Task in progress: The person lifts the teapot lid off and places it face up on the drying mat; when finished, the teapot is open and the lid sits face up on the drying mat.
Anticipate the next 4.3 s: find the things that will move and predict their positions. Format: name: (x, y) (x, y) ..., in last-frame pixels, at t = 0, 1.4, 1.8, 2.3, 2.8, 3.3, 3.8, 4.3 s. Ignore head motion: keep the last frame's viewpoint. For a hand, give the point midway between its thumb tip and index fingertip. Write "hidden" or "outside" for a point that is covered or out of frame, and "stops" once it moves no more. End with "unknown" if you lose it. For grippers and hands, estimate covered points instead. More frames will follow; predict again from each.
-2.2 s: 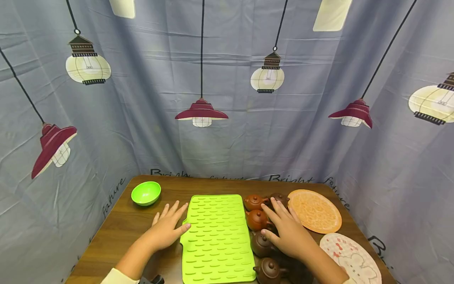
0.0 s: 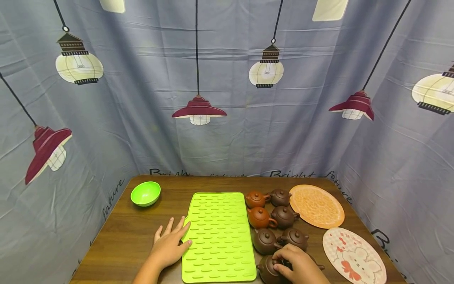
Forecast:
dark brown clay teapot lid: (273, 265) (245, 248) (228, 249) (210, 253) (201, 259) stops
right hand: (277, 268) (251, 246) (231, 248) (214, 254) (208, 260) (205, 264) (207, 261) (215, 255)

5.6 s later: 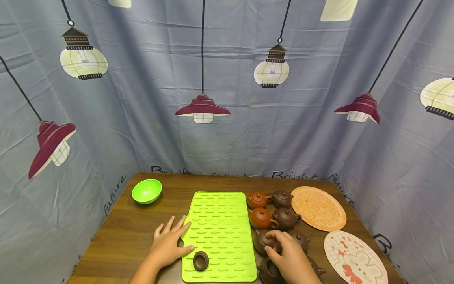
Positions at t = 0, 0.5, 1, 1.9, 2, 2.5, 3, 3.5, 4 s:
dark brown clay teapot lid: (309, 265) (309, 265) (309, 265) (309, 265) (309, 265) (308, 265) (307, 264) (303, 256) (293, 249)
right hand: (269, 245) (282, 251) (292, 254) (305, 263) (306, 263) (311, 266) (313, 265) (314, 258) (297, 251)

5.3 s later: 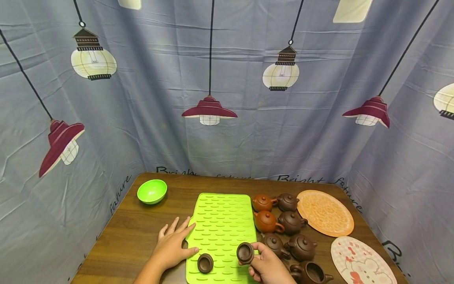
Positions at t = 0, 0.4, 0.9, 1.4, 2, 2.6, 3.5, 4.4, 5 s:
dark brown clay teapot lid: (245, 253) (233, 260) (230, 265) stops
right hand: (248, 254) (240, 262) (239, 267) (240, 269) (248, 261) (267, 239) (274, 240) (277, 242) (278, 235)

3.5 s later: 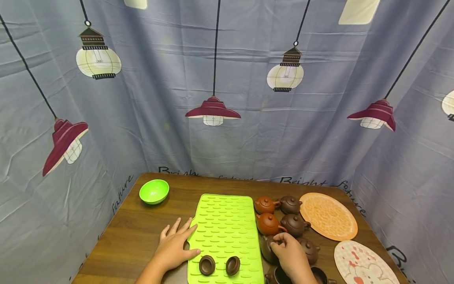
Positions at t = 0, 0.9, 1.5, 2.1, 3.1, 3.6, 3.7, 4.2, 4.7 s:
small brown clay teapot lid: (274, 245) (274, 244) (273, 237) (270, 233) (237, 231) (217, 229) (214, 231) (208, 239) (209, 242)
right hand: (276, 243) (279, 245) (281, 238) (279, 235) (241, 230) (223, 230) (220, 232) (214, 242) (216, 245)

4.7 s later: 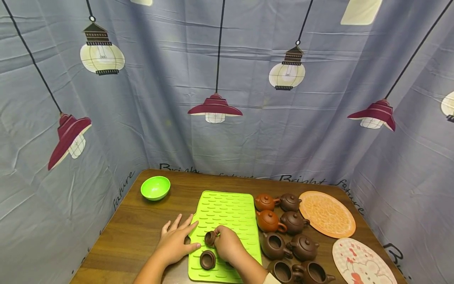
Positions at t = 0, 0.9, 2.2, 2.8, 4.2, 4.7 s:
right hand: (217, 240) (223, 239) (284, 232) (303, 232) (312, 242) (314, 238)

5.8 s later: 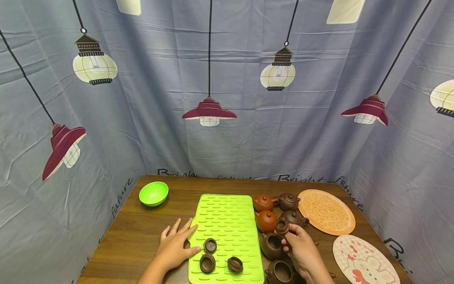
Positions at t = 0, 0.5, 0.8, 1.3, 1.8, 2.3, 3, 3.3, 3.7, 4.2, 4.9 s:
small brown clay teapot lid: (282, 226) (266, 224) (254, 223) (237, 230) (228, 241) (228, 242) stops
right hand: (289, 230) (270, 225) (258, 222) (244, 231) (236, 241) (237, 245) (241, 241) (247, 232) (260, 219) (271, 213) (272, 216)

